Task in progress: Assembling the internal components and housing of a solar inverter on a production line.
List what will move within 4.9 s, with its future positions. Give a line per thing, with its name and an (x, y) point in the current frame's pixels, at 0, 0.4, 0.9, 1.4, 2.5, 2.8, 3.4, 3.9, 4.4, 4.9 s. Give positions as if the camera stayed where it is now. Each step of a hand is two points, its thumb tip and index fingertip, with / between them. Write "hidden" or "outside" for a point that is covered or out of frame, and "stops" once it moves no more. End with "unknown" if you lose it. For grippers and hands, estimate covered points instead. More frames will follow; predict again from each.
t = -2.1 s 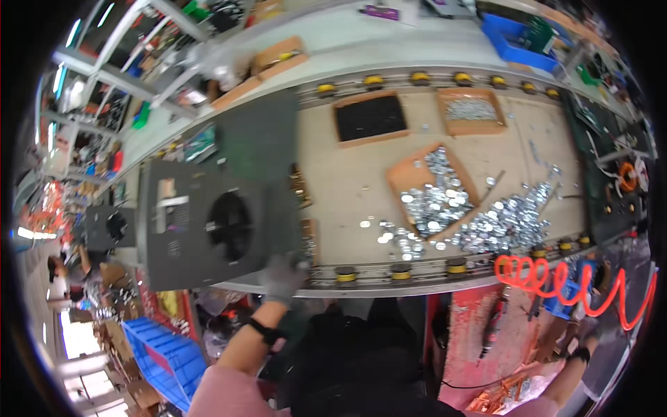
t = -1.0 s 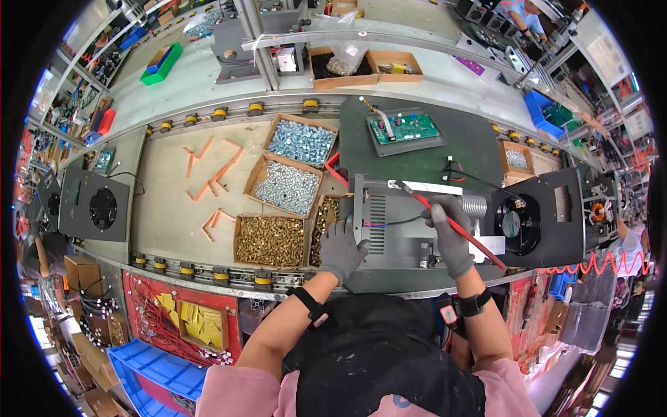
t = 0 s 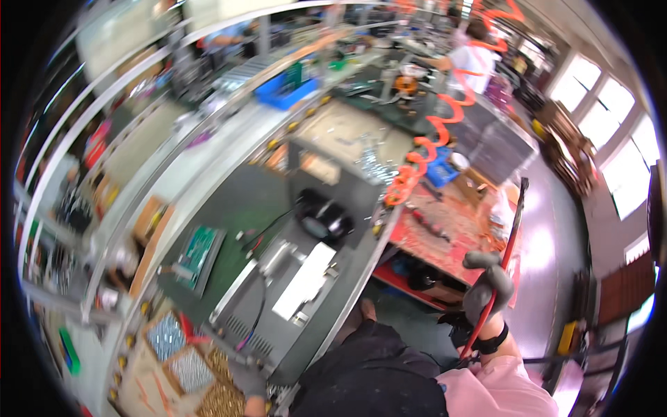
dark grey inverter chassis with fan: (292, 269) (309, 260) (309, 260) (309, 260) (307, 267) (310, 268) (290, 266) (297, 270) stops
long red-handled brush: (503, 269) (499, 150) (466, 143) hidden hidden hidden hidden hidden (473, 138) (473, 138)
left hand: (248, 361)/(231, 356) (247, 350)/(227, 352) (265, 370)/(248, 371) (270, 370)/(264, 372) (248, 401)/(241, 399) (271, 388)/(266, 389) (253, 395)/(250, 397) (217, 384)/(217, 383) (242, 356)/(239, 353) (324, 317)/(318, 312)
right hand: (479, 293)/(491, 269) (500, 156)/(499, 143) (463, 146)/(462, 141) (472, 158)/(472, 153) (337, 183)/(337, 181) (361, 190)/(358, 190) (286, 258)/(285, 262) (392, 223)/(390, 228) (485, 251)/(488, 250) (500, 224)/(498, 224)

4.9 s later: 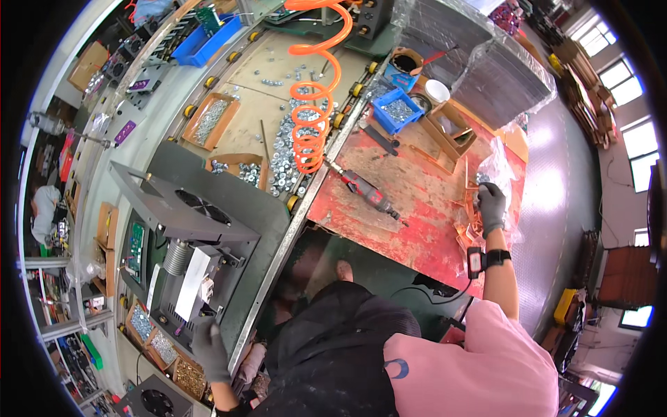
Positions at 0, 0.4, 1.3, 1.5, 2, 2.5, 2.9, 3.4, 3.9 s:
dark grey inverter chassis with fan: (193, 266) (193, 266) (193, 266) (193, 266) (193, 266) (193, 266) (198, 275) (218, 242) (227, 219)
bent copper busbar: (476, 203) (271, 297) (148, 319) (160, 311) (160, 306) (158, 307) (156, 303) (169, 270) (174, 242)
left hand: (214, 328)/(212, 321) (272, 314)/(268, 303) (153, 322)/(157, 319) (162, 314)/(166, 312) (162, 313)/(164, 311) (160, 313)/(162, 310) (159, 310)/(161, 307) (171, 281)/(171, 274) (175, 255)/(179, 250)
right hand: (481, 187)/(479, 186) (287, 285)/(283, 285) (176, 320)/(175, 318) (179, 313)/(179, 309) (179, 315)/(177, 310) (178, 314)/(178, 312) (183, 309)/(185, 304) (183, 278)/(188, 274) (186, 268)/(199, 273)

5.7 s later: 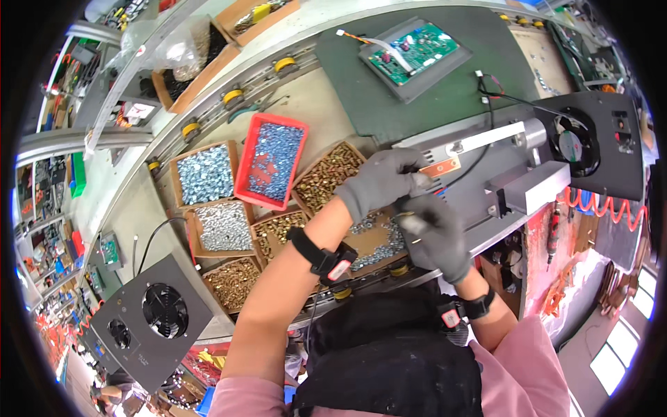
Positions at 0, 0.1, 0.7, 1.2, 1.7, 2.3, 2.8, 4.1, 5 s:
bent copper busbar: (439, 169) (445, 179) (450, 192) (439, 196) (421, 192) (420, 187) (418, 184) (421, 151) (424, 151)
brass bolt: hidden hidden hidden hidden hidden (488, 199) (494, 190) (496, 144) (491, 147)
left hand: (426, 181)/(426, 173) (432, 188)/(427, 178) (439, 201)/(440, 187) (342, 177)/(341, 170) (340, 173)/(339, 170) (435, 201)/(447, 190) (433, 202)/(446, 183) (433, 150)/(430, 158) (435, 154)/(421, 156)
right hand: (404, 218)/(407, 206) (464, 186)/(474, 180) (462, 189)/(468, 181) (466, 191)/(467, 181) (464, 186)/(459, 177) (463, 186)/(455, 178) (460, 187)/(451, 179) (473, 133)/(460, 154) (477, 134)/(469, 154)

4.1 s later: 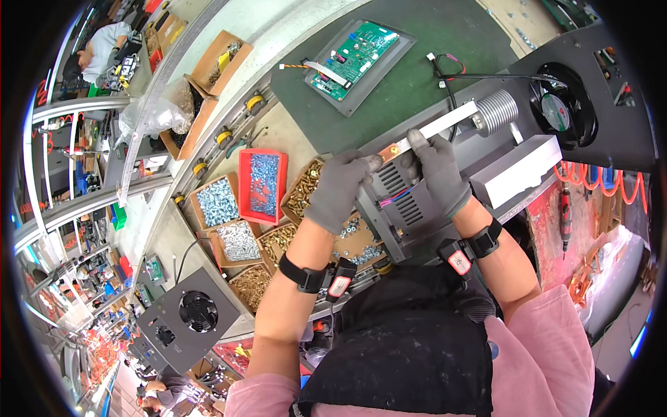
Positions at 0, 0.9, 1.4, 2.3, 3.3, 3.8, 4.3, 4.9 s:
bent copper busbar: (390, 152) (389, 154) (395, 150) (393, 157) (401, 151) (391, 151) (395, 151) (375, 158)
left hand: (371, 159)/(377, 164) (378, 161)/(373, 163) (387, 159)/(379, 160) (382, 161)/(373, 163) (389, 163)/(381, 160) (389, 158)/(383, 151) (385, 159)/(382, 154) (383, 234)/(376, 218)
right hand: (413, 129)/(407, 154) (419, 129)/(413, 153) (418, 138)/(415, 159) (391, 132)/(400, 127) (410, 164)/(412, 154) (399, 154)/(400, 144) (395, 158)/(398, 142) (520, 241)/(520, 232)

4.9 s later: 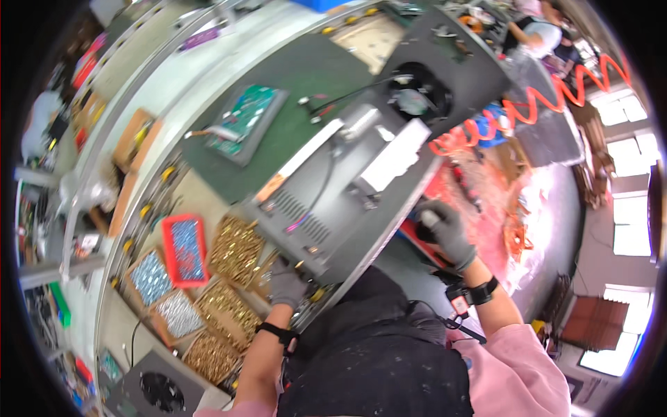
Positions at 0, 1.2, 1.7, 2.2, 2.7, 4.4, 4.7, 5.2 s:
red pneumatic screwdriver: (466, 186) (536, 159) (378, 135) (301, 121) (300, 125) (285, 147) (283, 144) (278, 144)
left hand: (306, 267)/(296, 255) (267, 279)/(269, 277) (282, 275)/(277, 262) (293, 184)/(297, 179) (288, 192)/(292, 182) stops
right hand: (425, 215)/(422, 209) (526, 169)/(521, 130) (370, 166)/(335, 114) (284, 151)/(263, 118) (281, 166)/(258, 139) (270, 187)/(245, 155) (266, 183)/(243, 162) (261, 184)/(243, 168)

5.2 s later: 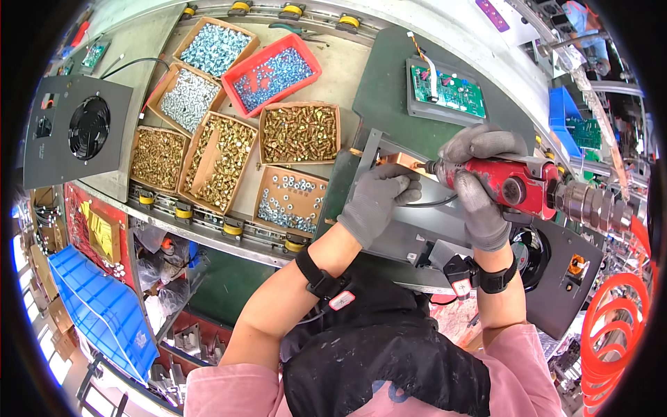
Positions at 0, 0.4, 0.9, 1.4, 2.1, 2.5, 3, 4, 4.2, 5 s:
dark grey inverter chassis with fan: (450, 219) (450, 219) (450, 219) (450, 219) (450, 219) (450, 219) (448, 232) (431, 241) (431, 234) (428, 227)
red pneumatic screwdriver: (505, 182) (534, 188) (580, 210) (511, 331) hidden hidden hidden hidden hidden (502, 359)
grey pneumatic wrench with long shaft: hidden hidden hidden hidden hidden hidden (609, 137) (480, 197) (481, 192) (613, 120)
left hand: (402, 179)/(413, 173) (384, 183)/(393, 178) (346, 181)/(351, 179) (334, 164)/(339, 168) (341, 172)/(343, 173) (328, 159)/(333, 163) (385, 198)/(380, 133) (398, 175)/(380, 143) (396, 174)/(380, 139) (340, 161)/(348, 138)
right hand: (456, 174)/(478, 151) (457, 168)/(476, 149) (458, 165)/(477, 144) (462, 308)/(482, 296) (478, 315)/(483, 293) unknown

